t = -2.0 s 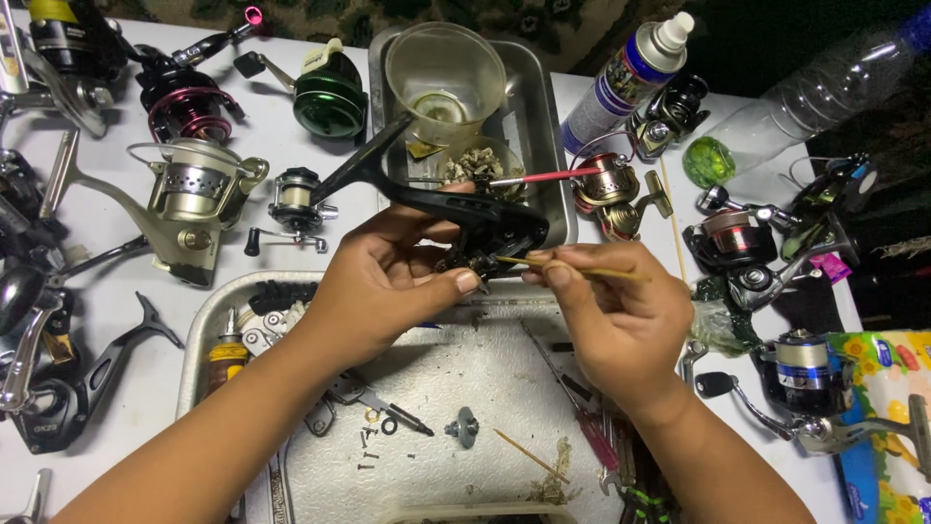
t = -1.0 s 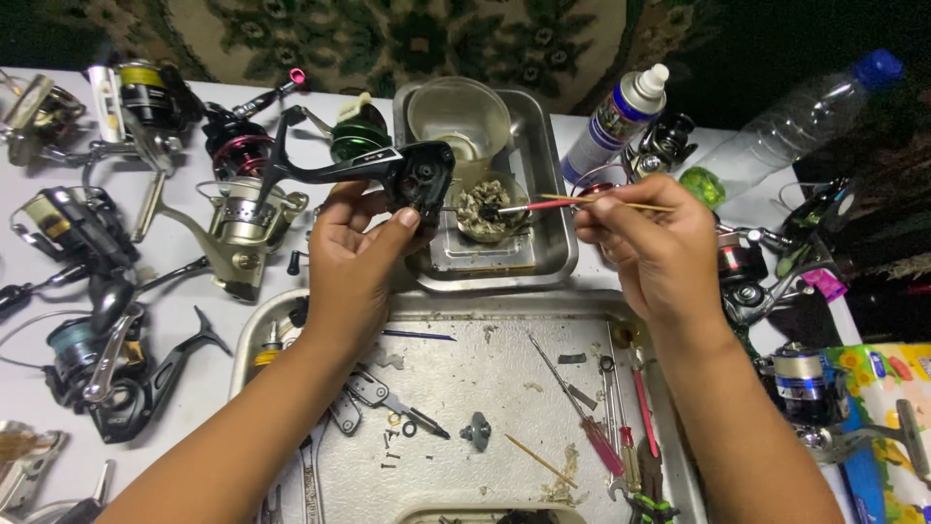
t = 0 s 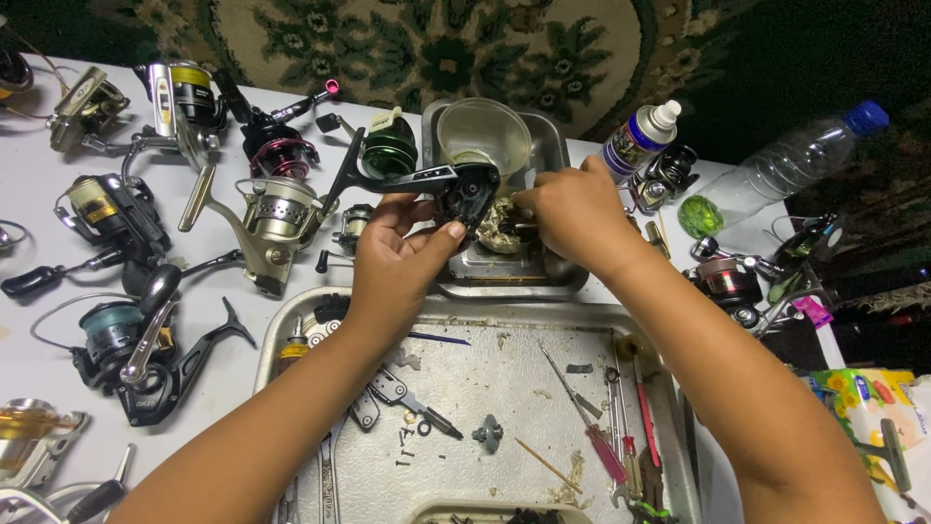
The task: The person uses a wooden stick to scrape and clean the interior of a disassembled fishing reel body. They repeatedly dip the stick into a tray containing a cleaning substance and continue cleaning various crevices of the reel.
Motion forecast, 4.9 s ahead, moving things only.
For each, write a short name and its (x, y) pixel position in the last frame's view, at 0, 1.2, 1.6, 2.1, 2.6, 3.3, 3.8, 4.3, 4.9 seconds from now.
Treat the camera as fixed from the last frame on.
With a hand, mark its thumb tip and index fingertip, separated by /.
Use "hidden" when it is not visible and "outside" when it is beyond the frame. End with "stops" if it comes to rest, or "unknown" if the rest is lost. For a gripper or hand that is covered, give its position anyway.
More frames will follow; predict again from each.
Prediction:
left hand: (458, 235)/(428, 196) (458, 247)/(432, 209) (459, 243)/(434, 203) (460, 241)/(435, 204) (455, 242)/(433, 212) (456, 242)/(433, 216) (454, 248)/(431, 222) (448, 247)/(427, 228) (448, 248)/(427, 230)
right hand: (540, 216)/(526, 210) (529, 206)/(508, 198) (536, 210)/(506, 195) (517, 201)/(519, 210) (534, 209)/(523, 199) (527, 217)/(500, 202) (504, 206)/(505, 199) (512, 209)/(509, 201) (516, 209)/(514, 202)

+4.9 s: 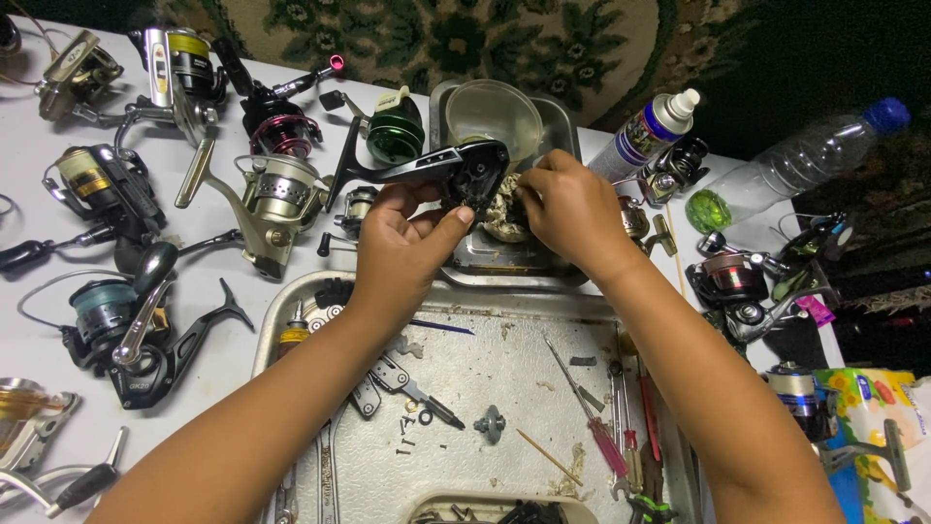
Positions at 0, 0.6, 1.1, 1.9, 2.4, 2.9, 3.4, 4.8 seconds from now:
black fishing reel body: (464, 169) (464, 169) (466, 169) (505, 231) (529, 270) (548, 289) (561, 327) (557, 369)
thin wooden stick: hidden hidden hidden (638, 276) (659, 254) (739, 281) (630, 284) (605, 301)
left hand: (457, 233)/(436, 214) (450, 228)/(431, 204) (453, 227)/(434, 198) (479, 247)/(481, 201) (494, 274)/(513, 237) (517, 285)/(536, 262) (541, 300)/(561, 300) (549, 332)/(566, 359)
right hand: (526, 195)/(525, 188) (527, 189)/(526, 187) (542, 203)/(526, 181) (646, 308)/(610, 233) (672, 275)/(653, 246) (718, 284)/(706, 263) (614, 289)/(620, 257) (597, 308)/(593, 260)

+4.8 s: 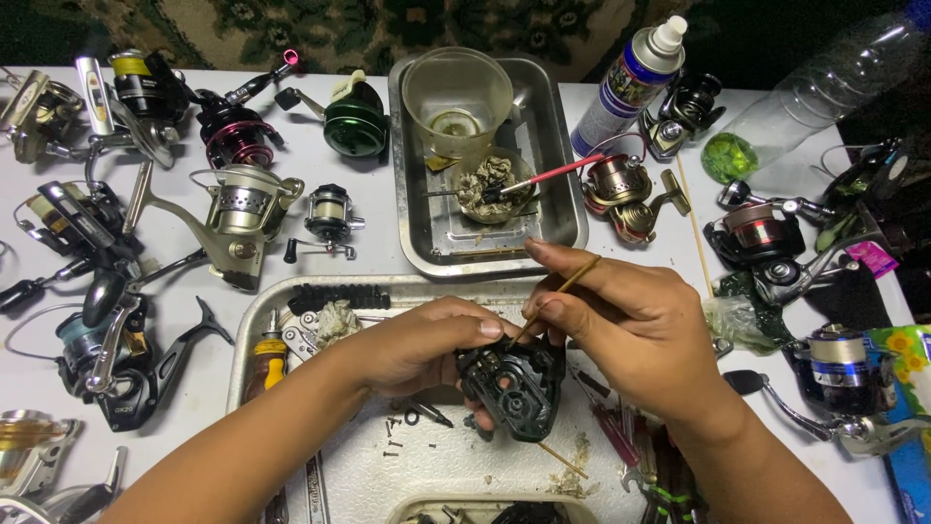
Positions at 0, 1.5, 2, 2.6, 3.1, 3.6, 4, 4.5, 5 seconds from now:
black fishing reel body: (516, 376) (523, 372) (524, 371) (527, 363) (532, 370) (538, 322) (532, 301) (392, 172) (362, 157)
thin wooden stick: (553, 298) (557, 287) (570, 284) (562, 294) (562, 290) (611, 266) (626, 251) (623, 204) (526, 153)
left hand: (501, 336)/(530, 362) (502, 331)/(518, 360) (503, 333)/(536, 341) (507, 327)/(536, 350) (505, 334)/(537, 331) (507, 335)/(528, 284) (499, 332)/(516, 266) (379, 223)/(368, 167) (351, 199)/(326, 162)
right hand: (543, 308)/(537, 252) (559, 289)/(552, 265) (565, 283)/(556, 265) (559, 300)/(552, 267) (560, 292)/(552, 266) (613, 270)/(611, 240) (628, 255)/(628, 234) (643, 227)/(683, 233) (532, 154)/(527, 147)

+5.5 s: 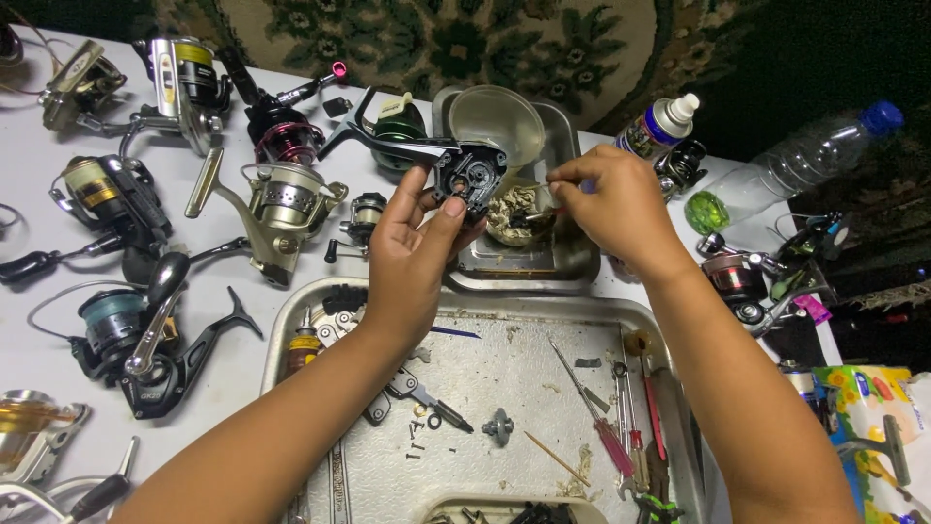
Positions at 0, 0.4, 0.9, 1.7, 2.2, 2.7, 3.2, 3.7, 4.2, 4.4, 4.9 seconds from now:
thin wooden stick: (547, 183) (538, 201) (552, 184) hidden hidden hidden hidden hidden hidden hidden hidden
right hand: (560, 186)/(554, 178) (547, 207)/(541, 203) (567, 186)/(556, 168) (536, 204)/(531, 202) (538, 187)/(523, 183) (535, 198)/(516, 196) (548, 201)/(528, 190) (526, 198)/(529, 195) (529, 195)/(526, 188) (531, 186)/(528, 182) (539, 178)/(539, 185)

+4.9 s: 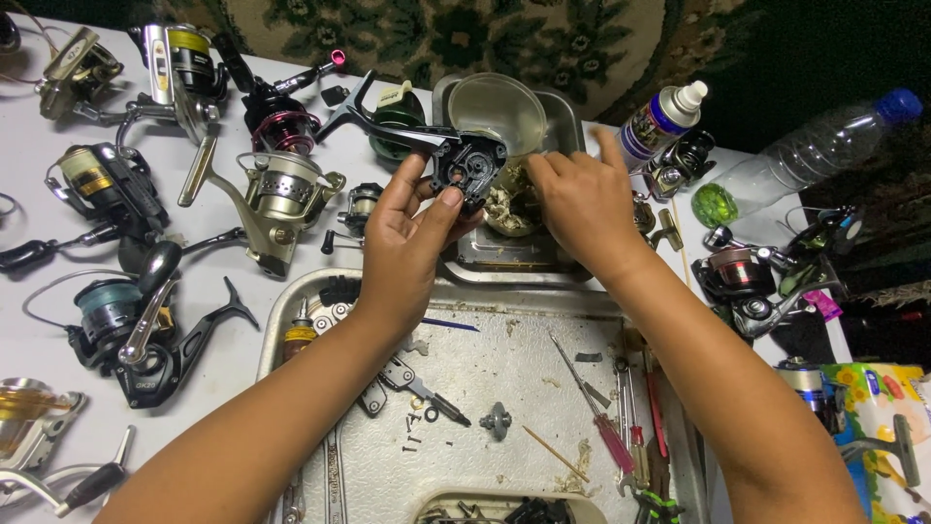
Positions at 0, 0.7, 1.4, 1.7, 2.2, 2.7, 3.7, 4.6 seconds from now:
black fishing reel body: (455, 157) (454, 159) (455, 158) (455, 157) (456, 159) (457, 159) (523, 221) (572, 279)
thin wooden stick: hidden hidden hidden hidden hidden hidden (625, 206) (684, 283)
left hand: (448, 199)/(423, 156) (449, 198)/(422, 155) (450, 199)/(420, 156) (449, 198)/(421, 156) (451, 200)/(421, 159) (450, 202)/(423, 160) (499, 247)/(495, 197) (553, 300)/(546, 247)
right hand: (542, 167)/(542, 175) (539, 184)/(537, 182) (545, 175)/(545, 184) (545, 174)/(546, 185) (540, 186)/(542, 187) (537, 181)/(544, 188) (621, 216)/(616, 162) (659, 282)/(660, 263)

